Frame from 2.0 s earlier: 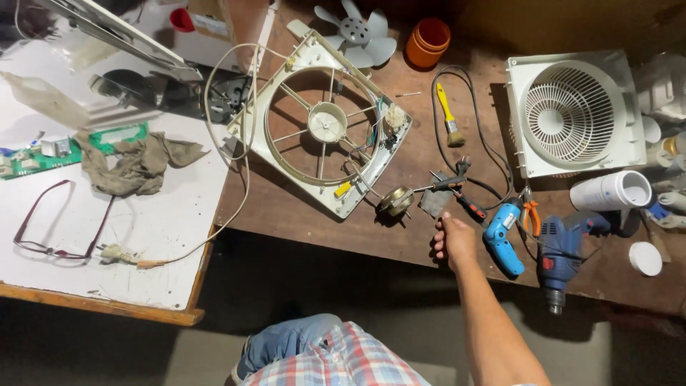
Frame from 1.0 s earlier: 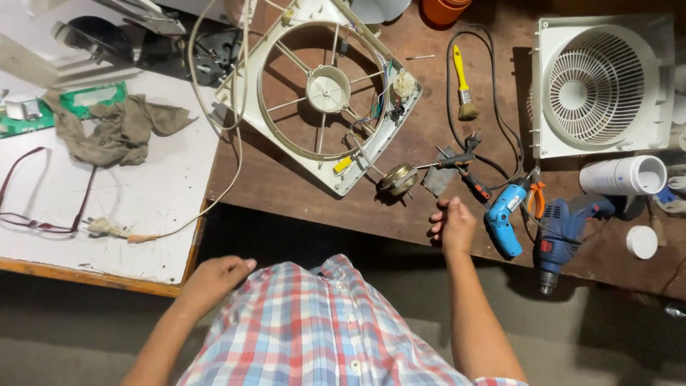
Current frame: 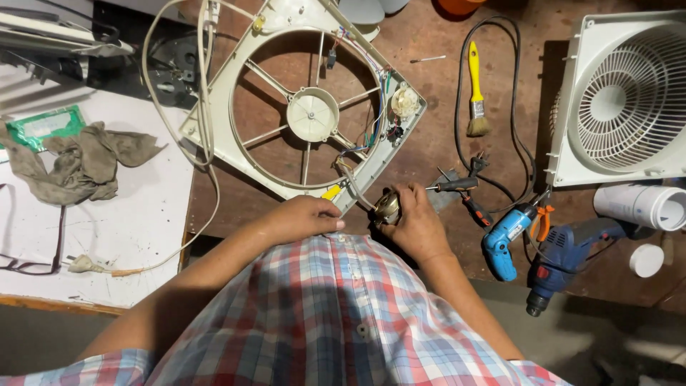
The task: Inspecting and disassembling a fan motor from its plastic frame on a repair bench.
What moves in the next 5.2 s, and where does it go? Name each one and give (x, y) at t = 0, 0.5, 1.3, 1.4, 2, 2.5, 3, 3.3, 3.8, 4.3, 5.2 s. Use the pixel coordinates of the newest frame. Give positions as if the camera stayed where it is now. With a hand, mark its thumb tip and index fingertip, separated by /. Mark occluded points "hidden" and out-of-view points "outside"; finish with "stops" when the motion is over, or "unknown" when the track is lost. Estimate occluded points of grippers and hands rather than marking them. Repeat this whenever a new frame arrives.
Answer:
round metal fan motor: (388, 207) (382, 207) (326, 202) (316, 203) (291, 195) (300, 159) (317, 119) (320, 117) (315, 119) (315, 119) (307, 113)
cream plastic fan frame with spokes and wiring: (310, 114) (310, 114) (310, 114) (310, 114) (310, 114) (310, 114) (310, 114) (310, 114) (310, 114) (310, 114) (296, 110)
left hand: (341, 224)/(341, 217) (366, 227)/(359, 212) (359, 229)/(324, 182) (349, 227)/(316, 185) (308, 216)/(280, 175) (288, 173)/(304, 140) (317, 124)/(329, 113) (318, 127)/(325, 98) (139, 208)/(186, 121) (221, 261)/(213, 256) (200, 166)/(172, 136)
right hand: (378, 232)/(394, 188) (375, 224)/(387, 196) (347, 210)/(328, 193) (334, 220)/(318, 192) (332, 183)/(329, 167) (339, 170)/(345, 160) (350, 158)/(356, 152) (353, 155)/(359, 150) (374, 165)/(375, 149) (419, 221)/(417, 214) (294, 143)/(325, 97)

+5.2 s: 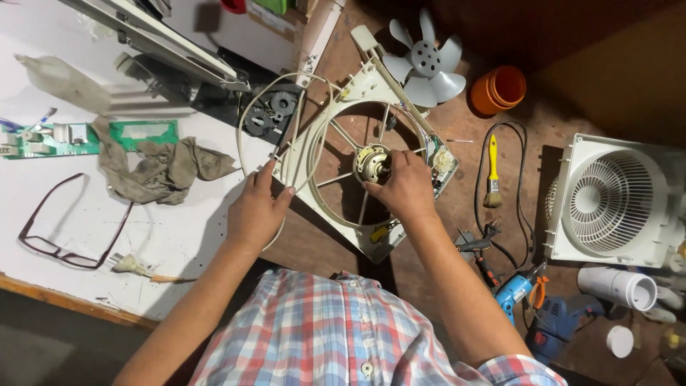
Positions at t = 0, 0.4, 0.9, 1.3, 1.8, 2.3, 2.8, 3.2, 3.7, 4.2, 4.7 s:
left hand: (290, 190)/(268, 162) (292, 190)/(271, 159) (289, 192)/(269, 160) (289, 189)/(269, 158) (288, 188)/(272, 158) (371, 196)/(377, 156) (377, 187)/(390, 148) (377, 187)/(391, 143) (377, 162)/(374, 110) unknown
right hand: (362, 186)/(392, 155) (360, 179)/(400, 166) (357, 185)/(391, 158) (360, 182)/(391, 154) (388, 190)/(420, 160) (388, 221)/(404, 203) (383, 229)/(403, 204) (398, 200)/(404, 189) (398, 194)/(399, 192) (437, 237)/(439, 227) (458, 287)/(450, 289)

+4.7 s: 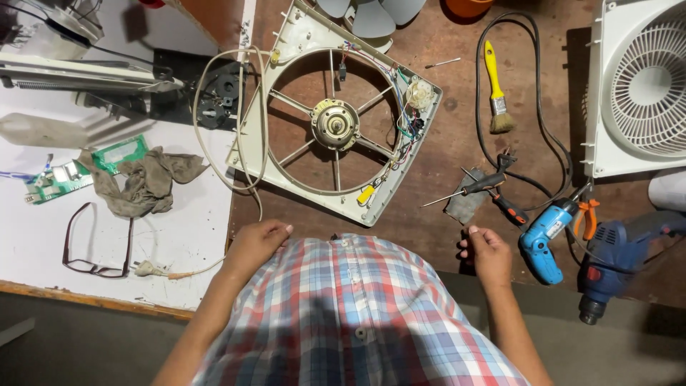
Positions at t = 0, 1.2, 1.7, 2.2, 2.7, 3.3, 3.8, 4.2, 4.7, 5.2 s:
left hand: (288, 230)/(288, 233) (290, 215)/(289, 230) (292, 218)/(290, 233) stops
right hand: (472, 229)/(465, 233) (486, 213)/(474, 224) stops

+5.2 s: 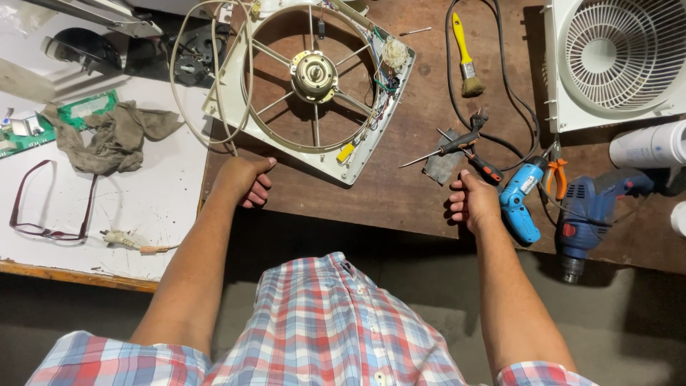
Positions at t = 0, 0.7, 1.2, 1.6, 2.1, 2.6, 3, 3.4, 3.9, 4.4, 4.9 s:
left hand: (273, 163)/(270, 185) (273, 163)/(269, 184) (274, 163)/(269, 185) (272, 161)/(269, 184) (294, 146)/(289, 138) (313, 102)/(293, 40) (305, 114)/(288, 55) (301, 107)/(287, 54) (301, 104)/(287, 52) stops
right hand: (462, 171)/(453, 184) (463, 171)/(454, 184) (462, 171)/(453, 184) (461, 171)/(452, 183) (462, 178)/(453, 189) (375, 134)/(375, 141) (314, 83)/(329, 49) (306, 94)/(321, 48) (298, 89)/(310, 43) (300, 90)/(307, 42) (300, 88)/(303, 39)

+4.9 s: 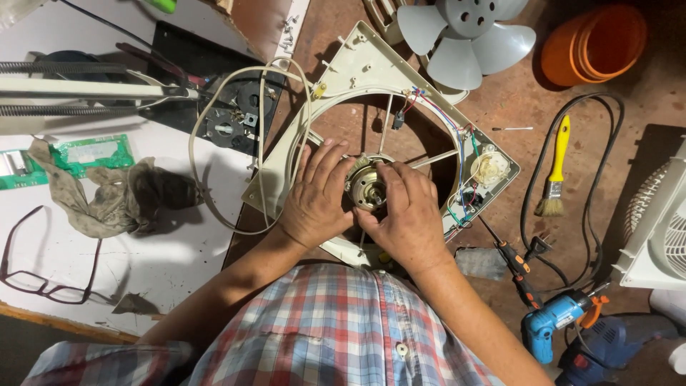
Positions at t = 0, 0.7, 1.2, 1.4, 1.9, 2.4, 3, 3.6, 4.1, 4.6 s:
round metal fan motor: (369, 187) (373, 187) (374, 185) (374, 185) (374, 185) (374, 185) (386, 185) (385, 185) (391, 199) (392, 209)
cream plastic fan frame with spokes and wiring: (373, 172) (373, 172) (373, 172) (373, 172) (373, 172) (373, 172) (373, 172) (384, 178) (386, 194) (386, 201)
left hand: (352, 205)/(354, 158) (357, 214)/(355, 157) (370, 222)/(355, 159) (374, 221)/(355, 161) (372, 219)/(360, 158) (377, 217)/(361, 158) (377, 232)/(375, 167) (297, 185)/(277, 151) (300, 231)/(275, 187) (233, 304)/(265, 317)
right hand: (360, 208)/(382, 167) (364, 227)/(399, 168) (580, 329)/(586, 298) (533, 340)/(521, 301) (400, 237)/(418, 215) (389, 215)/(406, 201) (395, 213)/(412, 196) (406, 209)/(412, 193) (412, 221)/(419, 206) (456, 296)/(448, 285)

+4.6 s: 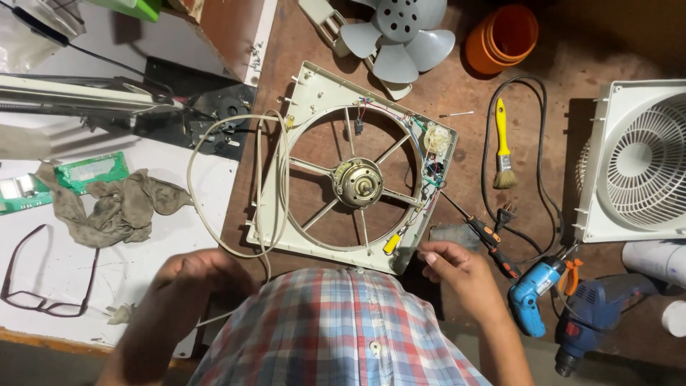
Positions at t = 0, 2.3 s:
left hand: (218, 261)/(249, 279) (275, 279)/(279, 278)
right hand: (429, 257)/(421, 250) (447, 257)/(442, 274)

